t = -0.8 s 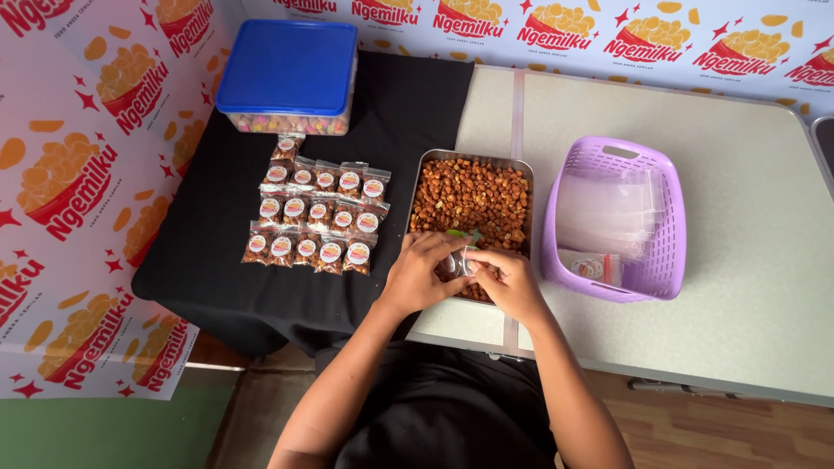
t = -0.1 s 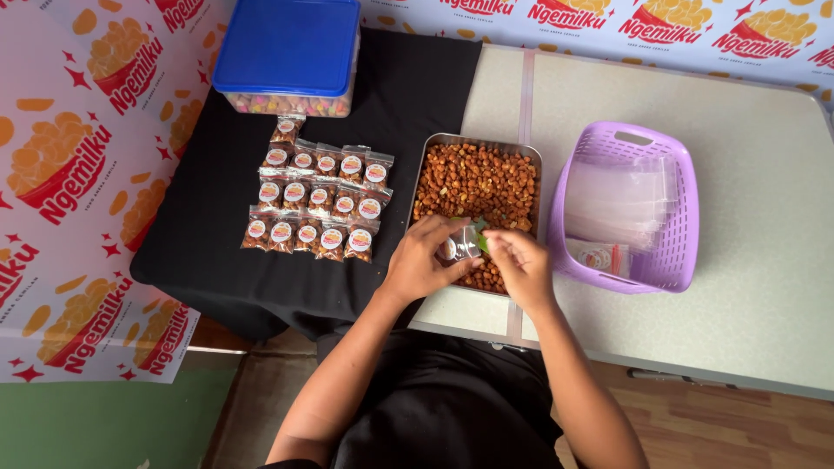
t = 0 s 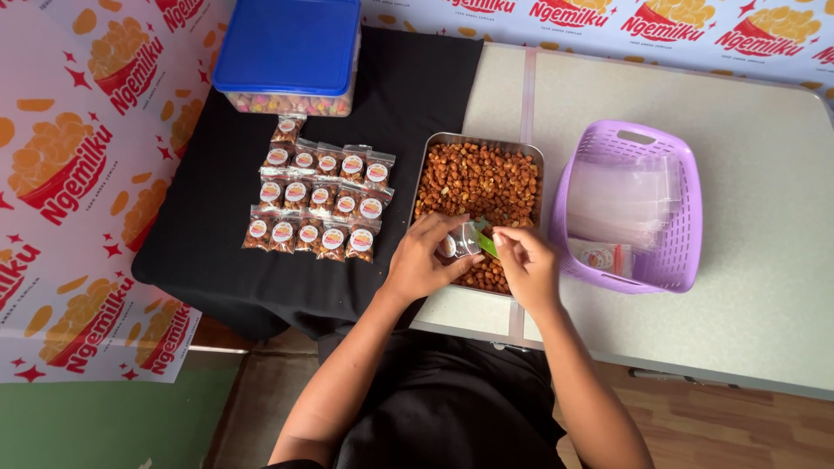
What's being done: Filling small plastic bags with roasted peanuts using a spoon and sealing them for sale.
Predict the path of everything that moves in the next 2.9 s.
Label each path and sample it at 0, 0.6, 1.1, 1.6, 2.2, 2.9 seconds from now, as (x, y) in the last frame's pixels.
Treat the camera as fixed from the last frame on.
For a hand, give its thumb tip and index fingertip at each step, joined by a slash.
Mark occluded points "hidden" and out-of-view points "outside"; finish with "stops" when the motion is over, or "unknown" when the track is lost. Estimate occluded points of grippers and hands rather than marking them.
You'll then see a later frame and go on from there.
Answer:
small clear plastic bag with round label: (460, 241) (446, 229) (430, 221) stops
green plastic spoon: (486, 242) (481, 239) (483, 225) (486, 229) (472, 230) (469, 232)
left hand: (478, 261)/(469, 217) (470, 245)/(450, 202) (453, 232)/(424, 196) stops
right hand: (498, 237)/(494, 230) (493, 255)/(502, 247) (501, 225)/(503, 223) (507, 223)/(508, 208) (485, 216)/(487, 210) (480, 219)/(479, 211)

